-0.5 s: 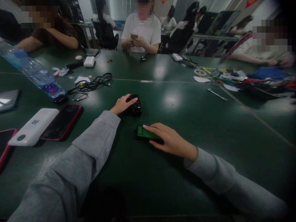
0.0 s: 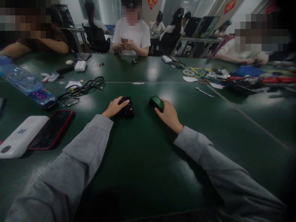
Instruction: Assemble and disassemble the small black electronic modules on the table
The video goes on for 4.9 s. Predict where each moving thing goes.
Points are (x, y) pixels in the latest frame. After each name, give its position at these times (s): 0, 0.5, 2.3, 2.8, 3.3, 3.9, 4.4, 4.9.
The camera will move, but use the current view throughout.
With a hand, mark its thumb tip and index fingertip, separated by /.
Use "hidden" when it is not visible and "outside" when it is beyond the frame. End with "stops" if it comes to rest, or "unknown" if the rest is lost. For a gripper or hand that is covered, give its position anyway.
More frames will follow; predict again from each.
black plastic module casing: (129, 107) (129, 107) (137, 101) (137, 101) (137, 101) (137, 102) (134, 102) (134, 102)
right hand: (156, 109)/(160, 99) (146, 109)/(149, 96) (104, 158)/(109, 165) unknown

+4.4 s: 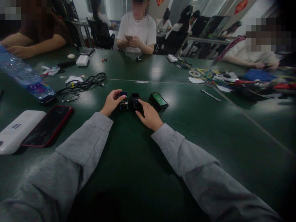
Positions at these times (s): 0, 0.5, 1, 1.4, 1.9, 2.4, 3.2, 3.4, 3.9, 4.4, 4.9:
black plastic module casing: (159, 103) (159, 103) (159, 103) (157, 102) (156, 100) (154, 101) (148, 99) (148, 99) (164, 98) (166, 99) (166, 99)
green circuit board with small display: (160, 99) (160, 99) (160, 99) (159, 99) (156, 98) (151, 100) stops
left hand: (125, 97)/(122, 91) (124, 96)/(122, 91) (122, 94)/(121, 90) (117, 93)/(118, 90) (119, 95)/(119, 91) stops
right hand: (137, 112)/(138, 100) (136, 111)/(138, 100) (139, 107)/(141, 98) (156, 106)/(165, 97) (158, 108)/(161, 96) (154, 106)/(158, 97) (149, 106)/(151, 95) (150, 106)/(151, 95) (163, 103)/(168, 94) (152, 104)/(152, 98) (149, 105)/(151, 102)

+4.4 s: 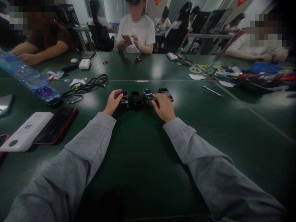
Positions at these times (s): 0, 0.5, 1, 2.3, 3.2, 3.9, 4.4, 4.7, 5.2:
left hand: (122, 95)/(122, 91) (121, 94)/(121, 91) (121, 94)/(122, 91) (121, 94)/(122, 91) (123, 95)/(122, 91) (118, 95)/(117, 92) (118, 92)/(113, 96) (119, 93)/(113, 100) (126, 102)/(117, 108)
right hand: (153, 102)/(152, 96) (149, 103)/(151, 100) (147, 103)/(152, 102) (140, 109)/(136, 103) (142, 108)/(136, 101) (145, 105)/(142, 97) (143, 108)/(138, 101) stops

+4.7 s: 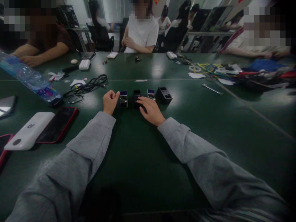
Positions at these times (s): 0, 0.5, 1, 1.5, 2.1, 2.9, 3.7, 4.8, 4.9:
left hand: (119, 93)/(113, 99) (125, 101)/(116, 107) (127, 107)/(118, 111) (126, 111)/(125, 115) stops
right hand: (141, 107)/(136, 102) (142, 107)/(138, 101) (143, 106)/(139, 102) (143, 107)/(139, 102) (143, 107)/(138, 102) (144, 106)/(139, 99) (150, 104)/(147, 97) (147, 102)/(144, 97) (155, 98)/(154, 92)

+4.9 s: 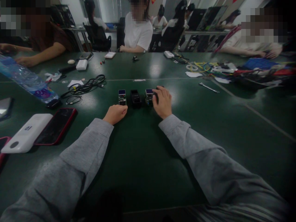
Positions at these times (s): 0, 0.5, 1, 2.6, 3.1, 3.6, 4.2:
right hand: (153, 98)/(152, 91) (160, 100)/(163, 92) (160, 103)/(163, 92) (165, 97)/(170, 93) unknown

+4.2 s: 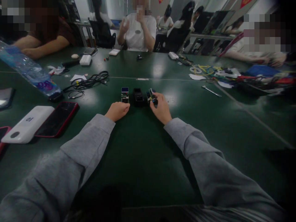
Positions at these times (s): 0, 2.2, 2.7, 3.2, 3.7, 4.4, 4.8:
black plastic module casing: hidden hidden hidden (232, 131) (132, 128) stops
green circuit board with small display: (152, 97) hidden hidden (231, 127) (131, 127) stops

